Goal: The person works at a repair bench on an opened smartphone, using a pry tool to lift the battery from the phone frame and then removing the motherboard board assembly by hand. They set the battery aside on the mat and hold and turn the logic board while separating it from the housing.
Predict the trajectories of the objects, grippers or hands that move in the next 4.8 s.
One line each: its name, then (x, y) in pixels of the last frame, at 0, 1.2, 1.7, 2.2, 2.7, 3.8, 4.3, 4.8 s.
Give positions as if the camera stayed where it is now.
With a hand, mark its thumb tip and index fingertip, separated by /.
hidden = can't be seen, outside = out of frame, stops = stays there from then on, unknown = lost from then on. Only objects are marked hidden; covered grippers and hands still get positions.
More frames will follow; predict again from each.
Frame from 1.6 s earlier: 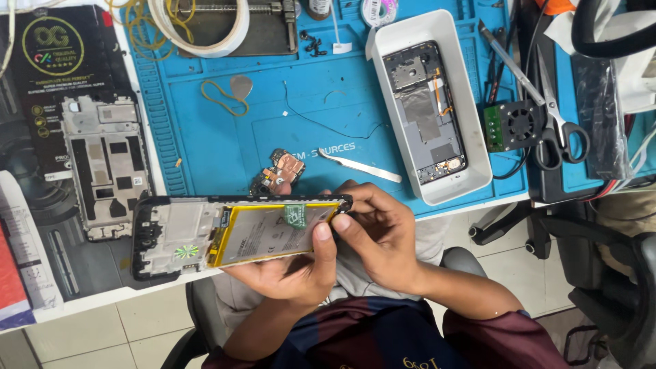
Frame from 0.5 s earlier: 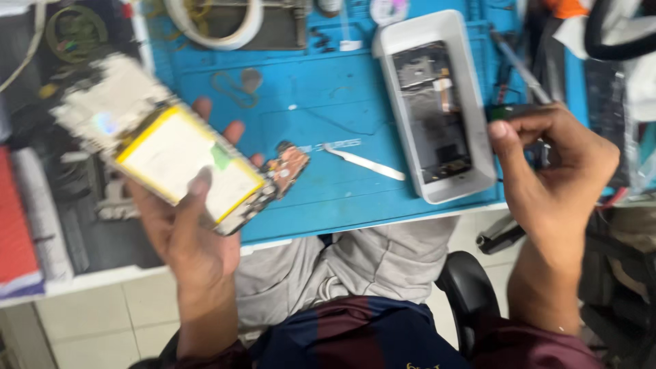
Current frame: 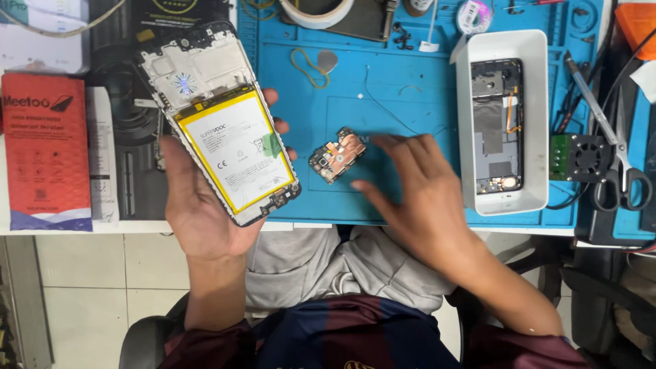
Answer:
opened smartphone with yellow-edged battery: (220, 125) (357, 180) (374, 194) (377, 194) (377, 194) (380, 201) (388, 202) (391, 205)
copper-shielded logic board: (337, 155) (484, 140) (424, 174) (389, 171) (382, 171) (385, 171) (393, 172) (401, 177)
left hand: (153, 140)/(226, 95) (343, 175)/(379, 165) (376, 186)/(399, 181) (377, 190)/(393, 185) (380, 190)/(393, 181) (388, 194)/(405, 178) (390, 195)/(404, 180) (396, 195)/(412, 187)
right hand: (358, 182)/(375, 136) (492, 135)/(476, 104) (463, 162)/(470, 141) (430, 170)/(436, 152) (420, 174)/(422, 153) (418, 175)/(421, 146) (418, 187)/(438, 132) (424, 181)/(428, 149)

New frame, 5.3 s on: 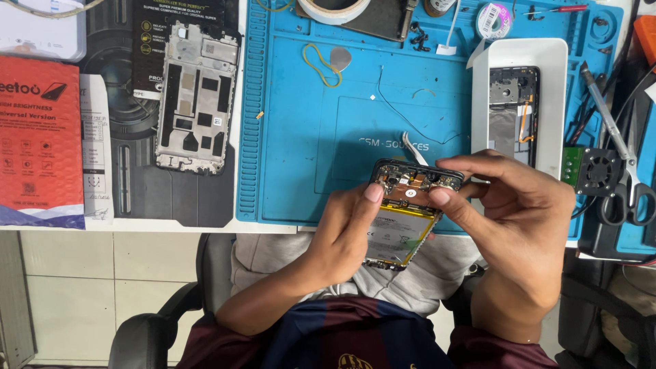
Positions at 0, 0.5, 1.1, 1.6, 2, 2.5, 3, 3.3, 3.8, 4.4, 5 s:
opened smartphone with yellow-edged battery: (404, 215) (402, 223) (401, 229) (400, 231) (396, 242) (395, 250) (393, 254) (393, 254) (387, 255) (388, 252) (378, 240)
copper-shielded logic board: (413, 187) (411, 191) (411, 198) (411, 202) (405, 209) (402, 218) (398, 220) (397, 221) (391, 221) (392, 236) (380, 221)
left hand: (378, 187)/(411, 200) (373, 186)/(399, 192) (374, 198)/(389, 206) (379, 204)/(373, 212) (368, 203)/(351, 221) (377, 206)/(363, 207) (368, 204)/(353, 210) (366, 206)/(350, 213) (363, 208)/(350, 211) (363, 231)/(355, 225) (350, 229)/(335, 218)
right hand: (437, 192)/(446, 158) (433, 205)/(441, 162) (437, 204)/(443, 170) (442, 206)/(445, 177) (438, 207)/(433, 180) (435, 212)/(430, 186) (433, 222)/(426, 195) (429, 224)/(425, 216) (425, 222)/(419, 213) (424, 234)/(424, 221) (414, 227)/(422, 223)

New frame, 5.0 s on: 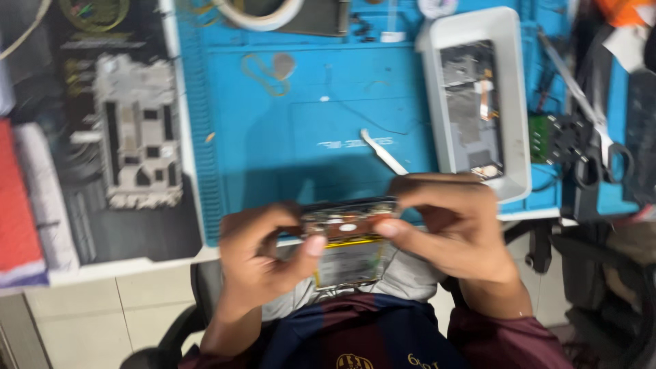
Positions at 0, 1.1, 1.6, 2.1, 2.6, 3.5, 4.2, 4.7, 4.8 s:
opened smartphone with yellow-edged battery: (348, 244) (301, 232) (318, 215) (339, 215) (347, 215) (331, 212) (318, 206) (313, 215) (313, 216)
copper-shielded logic board: (347, 224) (295, 186) (308, 163) (331, 166) (343, 169) (322, 167) (303, 159) (294, 169) (294, 170)
white plastic tray: (476, 108) (476, 108) (474, 110) (473, 111) (477, 111) outside (482, 131) (492, 128) (492, 128)
black phone midframe with orange flex cable: (473, 111) (473, 111) (473, 111) (473, 111) (468, 102) hidden (468, 128) (474, 122) (474, 122)
left hand: (319, 237)/(303, 228) (281, 193)/(289, 180) (295, 172)/(303, 164) (319, 180)/(330, 172) (335, 182)/(344, 172) (312, 181)/(317, 167) (292, 172)/(298, 160) (284, 182)/(290, 172) (283, 180)/(291, 172)
right hand: (382, 225)/(390, 220) (378, 195)/(362, 186) (446, 147)/(453, 124) (445, 145)/(447, 111) (457, 140)/(450, 121) (608, 114)/(640, 100) (430, 166)/(446, 159) (423, 162)/(451, 130) (446, 155)/(470, 122)

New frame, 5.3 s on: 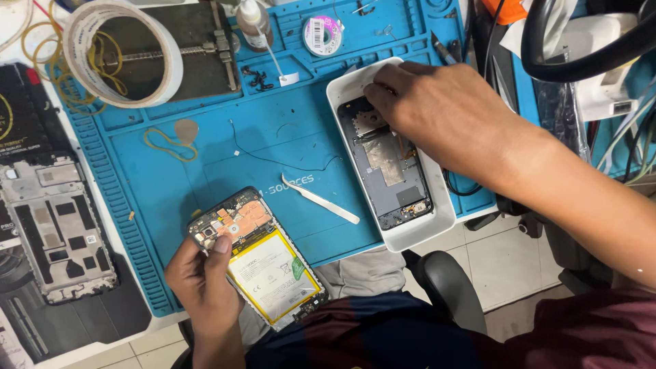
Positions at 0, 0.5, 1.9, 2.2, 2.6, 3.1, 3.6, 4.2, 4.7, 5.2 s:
black phone midframe with orange flex cable: (385, 162) (388, 161) (402, 123) (404, 123) (383, 141) (376, 139) stops
right hand: (408, 112)/(379, 89) (411, 135)/(393, 86) (435, 52)/(425, 59) (444, 46)/(436, 55) (387, 83)/(368, 63) (410, 123)/(405, 96) (424, 210)/(403, 195) (436, 206)/(418, 192) (435, 210)/(443, 202) (434, 206)/(441, 193)

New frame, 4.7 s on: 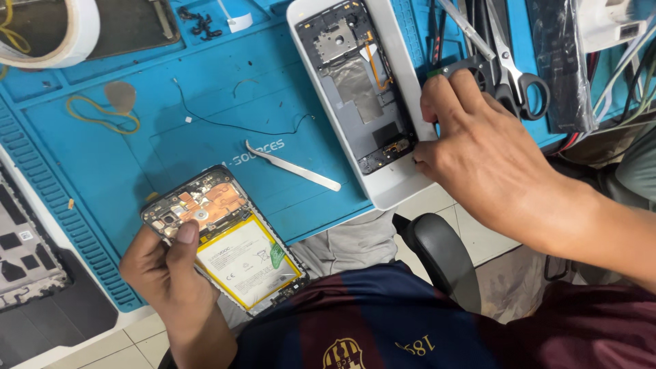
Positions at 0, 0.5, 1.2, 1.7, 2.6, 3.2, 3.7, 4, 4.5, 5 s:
opened smartphone with yellow-edged battery: (227, 239) (229, 240) (237, 240) (211, 260) (204, 278) (227, 269) (232, 264) (223, 271) (207, 297) (207, 308)
copper-shielded logic board: (198, 207) (202, 207) (213, 207) (171, 227) (155, 260) (160, 258) (159, 253) (134, 269) (152, 195) (152, 225)
left hand: (187, 226)/(194, 212) (192, 225)/(202, 214) (205, 220)/(211, 210) (171, 242)/(178, 224) (178, 251)/(190, 222) (225, 243)/(193, 206) (225, 241)/(199, 203) (218, 246)/(183, 204) (187, 276)/(176, 226) (173, 287)/(180, 239)
right hand: (425, 168)/(433, 158) (423, 164)/(430, 149) (427, 163)/(424, 154) (298, 199)/(288, 191) (208, 233)/(181, 225) (219, 219)/(198, 206) (222, 209)/(201, 203) (211, 226)/(184, 212) (212, 160)/(207, 146) (211, 179)/(189, 162)

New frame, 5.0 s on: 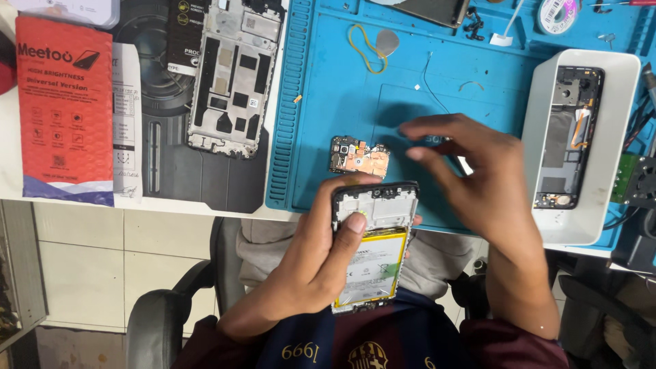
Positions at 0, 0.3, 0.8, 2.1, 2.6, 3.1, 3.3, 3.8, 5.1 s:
opened smartphone with yellow-edged battery: (373, 246) (379, 251) (382, 261) (401, 267) (401, 269) (411, 293) (411, 291) (412, 281) (409, 276)
left hand: (361, 214)/(375, 181) (371, 228)/(383, 187) (368, 225)/(388, 183) (398, 242)/(406, 189) (399, 246)/(406, 194) (408, 257)/(435, 214) (402, 257)/(427, 213) (403, 263)/(410, 212) (403, 254)/(407, 201)
right hand: (413, 149)/(411, 126) (446, 166)/(450, 149) (447, 180)/(448, 162) (414, 219)/(422, 211) (430, 212)/(435, 209) (472, 217)/(479, 221) (467, 220)/(472, 220) (447, 231)/(450, 234) (441, 213)/(439, 220)

